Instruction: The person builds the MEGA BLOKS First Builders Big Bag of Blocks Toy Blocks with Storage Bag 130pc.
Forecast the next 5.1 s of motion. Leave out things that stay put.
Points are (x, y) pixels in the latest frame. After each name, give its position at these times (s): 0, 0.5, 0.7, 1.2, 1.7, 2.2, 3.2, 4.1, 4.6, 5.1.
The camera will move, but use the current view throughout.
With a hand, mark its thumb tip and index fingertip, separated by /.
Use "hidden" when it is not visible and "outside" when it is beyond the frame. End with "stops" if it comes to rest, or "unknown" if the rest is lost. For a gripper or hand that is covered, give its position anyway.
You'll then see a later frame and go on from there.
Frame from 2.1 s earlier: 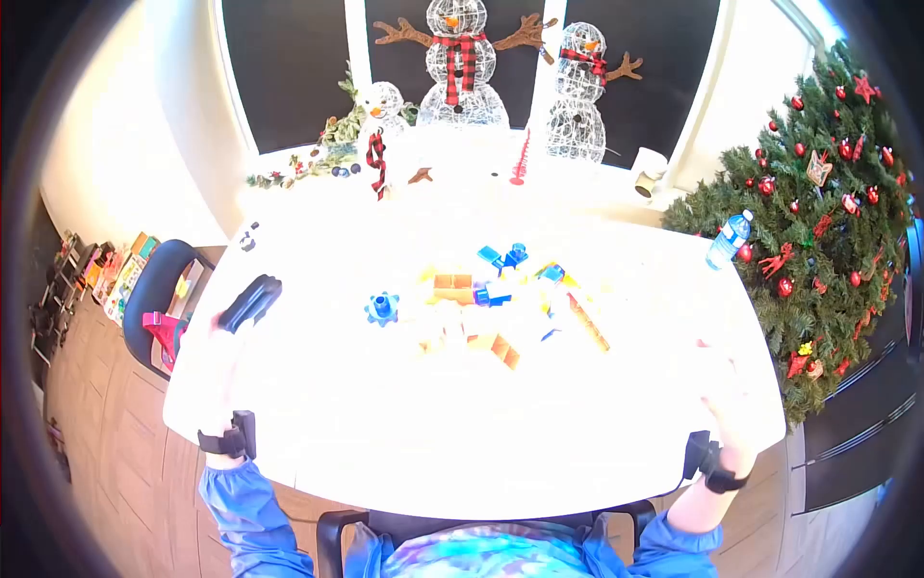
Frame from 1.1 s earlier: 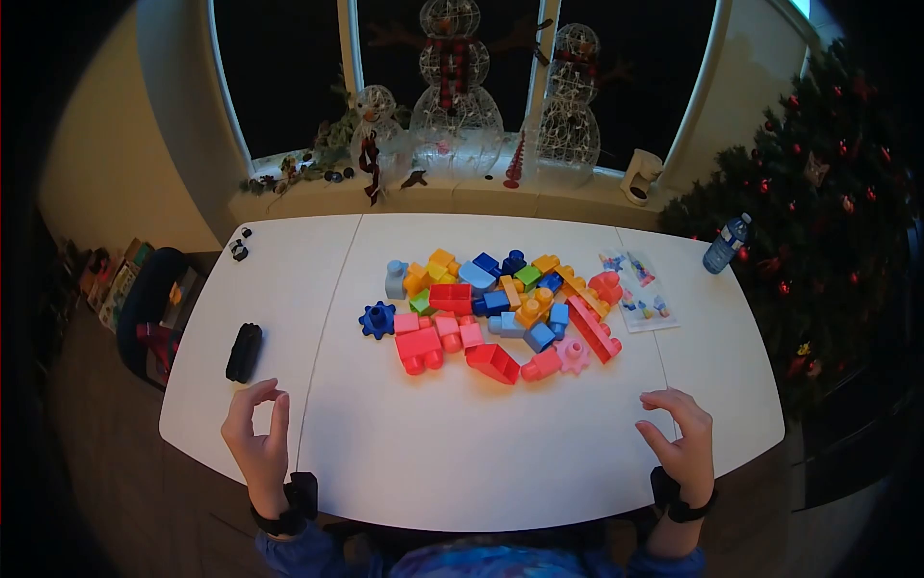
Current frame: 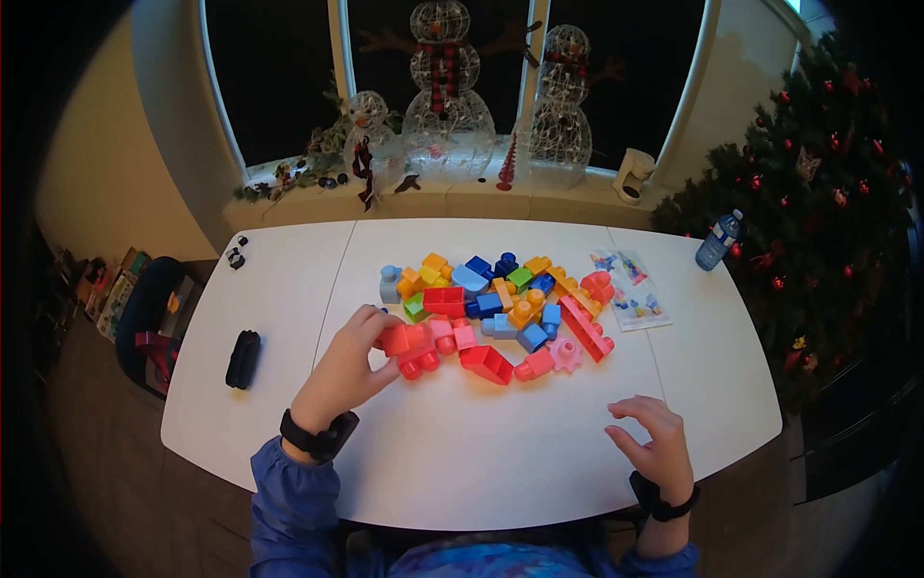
small pink block: (407, 341) (471, 434) (472, 442) (472, 443) (473, 444) (468, 454) (468, 454) (469, 447) (463, 451) (463, 451)
small pink block: (534, 366) (534, 366) (534, 366) (531, 389) (498, 443) (493, 448) stops
small pink block: (442, 335) (442, 335) (442, 335) (442, 335) (442, 335) (442, 335) (487, 403) (514, 443) (511, 450) (511, 450)
small pink block: (463, 337) (463, 337) (463, 337) (463, 337) (463, 337) (463, 337) (463, 337) (463, 337) (463, 337) (467, 356)
left hand: (393, 361)/(400, 326) (465, 455)/(470, 425) (466, 458)/(470, 426) (467, 454)/(467, 433) (468, 455)/(464, 433) (466, 441)/(461, 402) (487, 437)/(488, 376) (476, 460)/(479, 438) (451, 386)/(458, 361) (458, 370)/(462, 341)
right hand: (606, 431)/(614, 411) (565, 452)/(569, 430) (568, 448)/(570, 424) (549, 389)/(537, 379) (508, 455)/(509, 433) (507, 458)/(504, 421) (502, 436)/(499, 401) (509, 459)/(508, 438) (511, 457)/(512, 419) (516, 453)/(518, 425)

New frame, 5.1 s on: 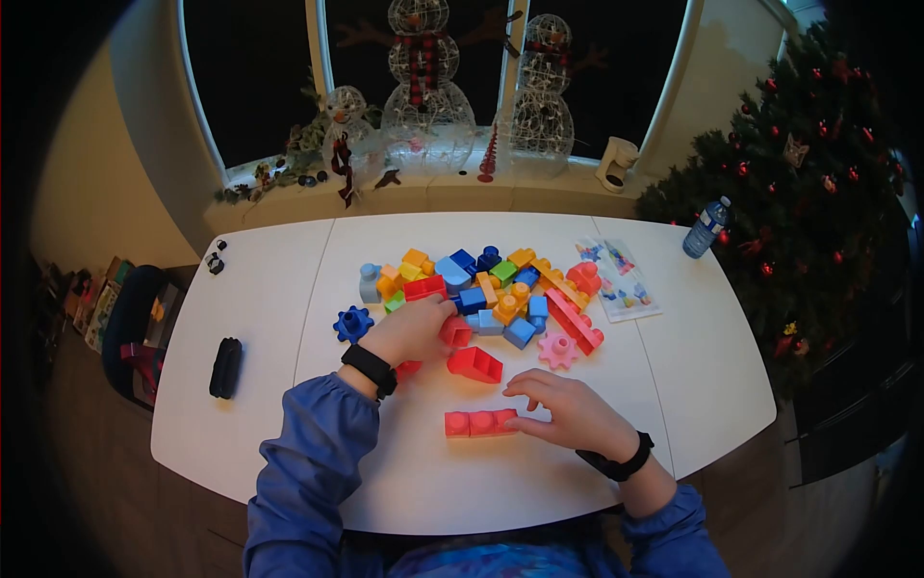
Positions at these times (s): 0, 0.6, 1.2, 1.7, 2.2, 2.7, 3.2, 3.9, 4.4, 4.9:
small pink block: (455, 332) (509, 376) (528, 419) (522, 424) stops
red sloped block: (475, 366) (475, 366) (475, 366) (475, 366) (475, 366) (458, 357) (401, 453) (420, 469) (434, 456) (440, 449)
left hand: (447, 348)/(450, 319) (485, 385)/(489, 359) (454, 445)/(456, 407) (461, 443)/(458, 421) (459, 405)/(452, 366) (452, 372)/(458, 340) (403, 466)/(404, 436) (425, 480)/(418, 453) (444, 468)/(435, 421) (447, 464)/(450, 411)
right hand: (509, 426)/(509, 397) (506, 393)/(506, 352) (531, 433)/(530, 404) (510, 441)/(509, 415) (508, 436)/(512, 396) (518, 443)/(521, 405) (536, 441)/(539, 404) (536, 447)/(540, 414) (531, 448)/(532, 411) (515, 439)/(511, 413)

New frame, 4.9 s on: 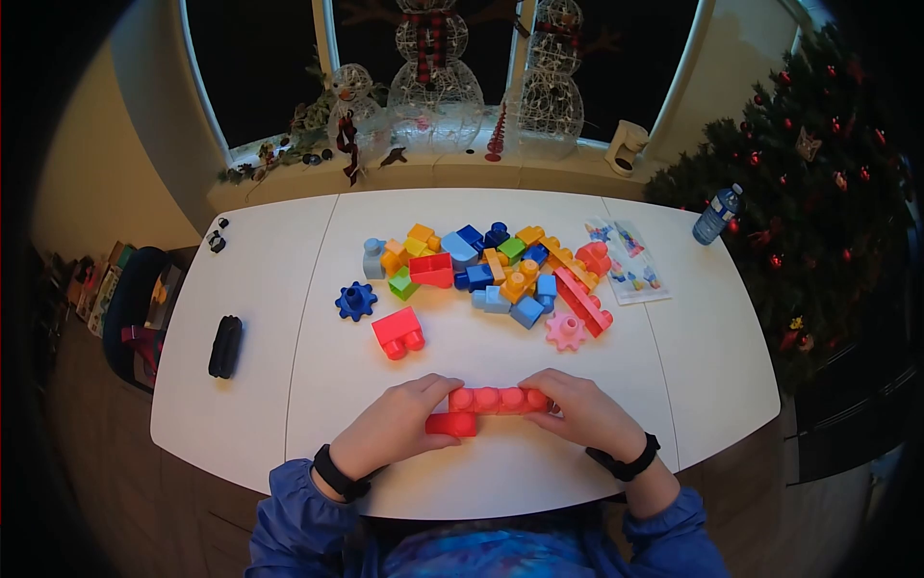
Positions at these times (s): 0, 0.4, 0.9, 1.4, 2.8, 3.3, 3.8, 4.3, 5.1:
red two-stud block: (397, 332) (397, 332) (394, 332) (428, 348) (495, 426) stops
red sloped block: (430, 270) (430, 270) (430, 270) (430, 270) (430, 270) (430, 270) (438, 277) (511, 390) (546, 422)
left hand: (458, 441)/(463, 385) (461, 438)/(457, 376) (397, 356)/(386, 311) (435, 377)/(424, 326) (466, 441)/(472, 385) (422, 304)/(421, 270) (430, 292)/(439, 261) (484, 415)/(488, 372) (464, 447)/(461, 382)
right hand: (528, 416)/(524, 389) (530, 414)/(528, 381) (543, 412)/(545, 382) (526, 414)/(527, 376) (510, 436)/(516, 411) (537, 411)/(551, 401) (538, 412)/(547, 395) (524, 409)/(525, 367) (544, 440)/(541, 408)

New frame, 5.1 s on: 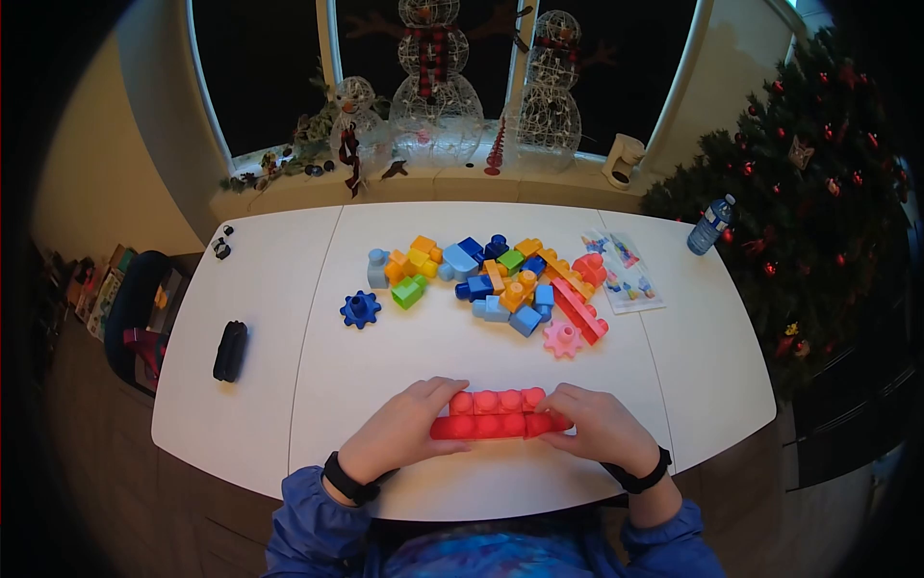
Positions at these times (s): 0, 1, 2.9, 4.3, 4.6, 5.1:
long orange four-stud block: (567, 275) (567, 275) (567, 275) (562, 276) (579, 252) (490, 378)
left hand: (468, 447)/(466, 384) (468, 433)/(469, 378) (385, 412)/(378, 392) (411, 418)/(404, 398) (411, 419)/(403, 399) (459, 405)/(459, 357)
right hand: (546, 440)/(542, 409) (538, 425)/(525, 380) unknown

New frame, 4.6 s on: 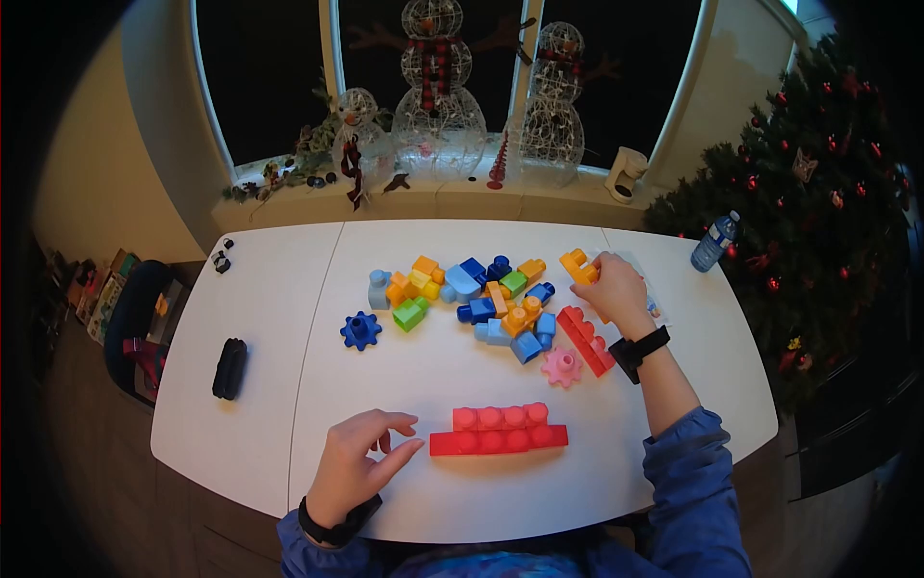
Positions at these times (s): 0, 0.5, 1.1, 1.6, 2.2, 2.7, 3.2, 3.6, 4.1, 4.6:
long orange four-stud block: (586, 273) (499, 405) stops
long pink four-stud block: (585, 341) (585, 341) (585, 341) (585, 341) (584, 340) (597, 336) (514, 426) (508, 434) stops
left hand: (418, 444)/(410, 425) (466, 431)/(468, 384) (467, 433)/(470, 402) (465, 430)/(469, 404) (453, 461)/(440, 406) (458, 450)/(445, 400) (465, 451)/(466, 412) (457, 450)/(467, 430) (458, 450)/(467, 432) (469, 453)/(464, 395)
right hand: (573, 292)/(593, 272) (502, 426)/(491, 388) (541, 420)/(532, 400) (535, 420)/(528, 402) (595, 352)/(612, 345) (601, 351)/(613, 340) (551, 438)/(549, 416) (545, 446)/(539, 428) (541, 450)/(535, 429) (536, 446)/(535, 388)

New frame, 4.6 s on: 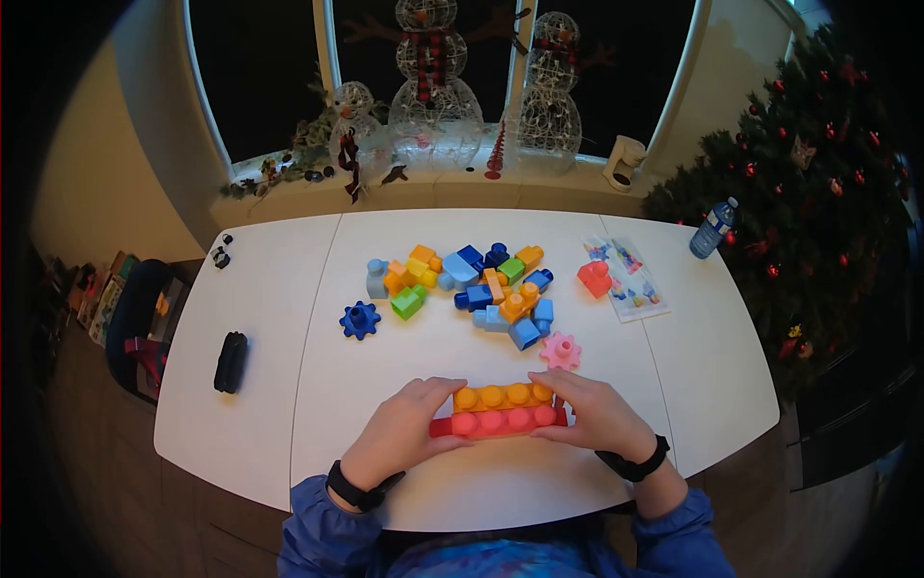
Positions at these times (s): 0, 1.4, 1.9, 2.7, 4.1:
small yellow block: (422, 272) hidden (438, 259) (420, 336) hidden
small orange block: (426, 256) (426, 256) (426, 256) (426, 256) (453, 338)
left hand: (468, 443)/(462, 385) (422, 274)/(431, 265) (428, 276)/(435, 254) (419, 351)/(415, 326) (442, 356)/(444, 322)

